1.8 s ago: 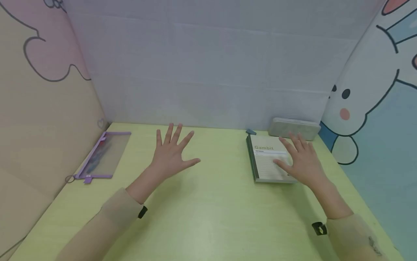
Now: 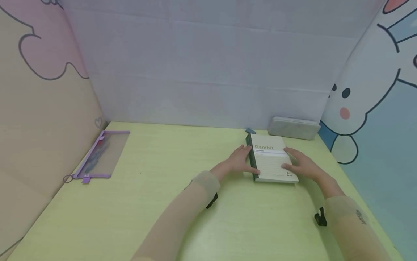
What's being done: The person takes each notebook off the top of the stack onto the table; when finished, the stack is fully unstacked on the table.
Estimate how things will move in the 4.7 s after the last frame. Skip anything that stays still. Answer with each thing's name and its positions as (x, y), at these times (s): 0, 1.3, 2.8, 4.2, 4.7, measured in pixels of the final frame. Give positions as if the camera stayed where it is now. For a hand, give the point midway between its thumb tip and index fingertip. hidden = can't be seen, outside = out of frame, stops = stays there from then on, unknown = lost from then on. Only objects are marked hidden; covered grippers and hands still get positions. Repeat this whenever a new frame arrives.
beige Gambit notebook: (272, 157) (267, 150) (230, 156) (231, 160) (231, 160)
left hand: (254, 159) (250, 146) (213, 151) (232, 146) (252, 151)
right hand: (283, 157) (277, 150) (238, 154) (276, 145) (285, 153)

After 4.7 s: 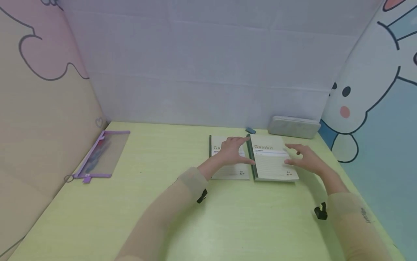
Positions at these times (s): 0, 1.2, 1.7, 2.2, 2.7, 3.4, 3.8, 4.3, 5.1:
beige Gambit notebook: (272, 157) (274, 159) (274, 156) (272, 149) (261, 142) (229, 132) (208, 135) (188, 144) (186, 154)
left hand: (251, 150) (259, 159) (259, 155) (254, 149) (242, 141) (211, 130) (192, 131) (173, 138) (172, 149)
right hand: (284, 152) (284, 160) (285, 156) (284, 147) (273, 137) (243, 128) (223, 133) (203, 144) (200, 152)

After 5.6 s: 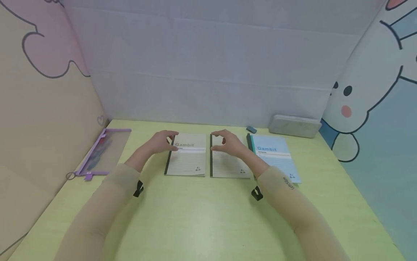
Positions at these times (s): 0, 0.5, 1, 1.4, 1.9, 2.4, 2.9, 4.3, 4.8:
blue Gambit notebook: (274, 158) (274, 158) (274, 158) (274, 158) (274, 158) (274, 158) (274, 156) (271, 144) (263, 136)
left hand: (177, 141) (194, 135) (221, 141) (243, 157) (255, 160) (257, 158) (257, 158) (250, 144) (242, 136)
right hand: (210, 141) (236, 133) (276, 135) (290, 145) (286, 153) (283, 155) (284, 152) (283, 133) (275, 127)

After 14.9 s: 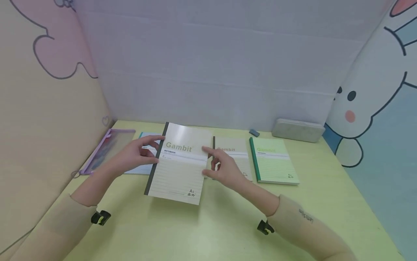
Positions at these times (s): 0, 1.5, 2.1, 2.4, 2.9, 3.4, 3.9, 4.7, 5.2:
beige Gambit notebook: (180, 162) (129, 209) stops
left hand: (161, 150) (120, 191) (117, 192) (122, 183) (151, 156) (182, 143) (217, 136) (252, 152) (259, 159)
right hand: (201, 160) (152, 201) (154, 201) (162, 196) (193, 177) (233, 161) (270, 151) (284, 149) (280, 156)

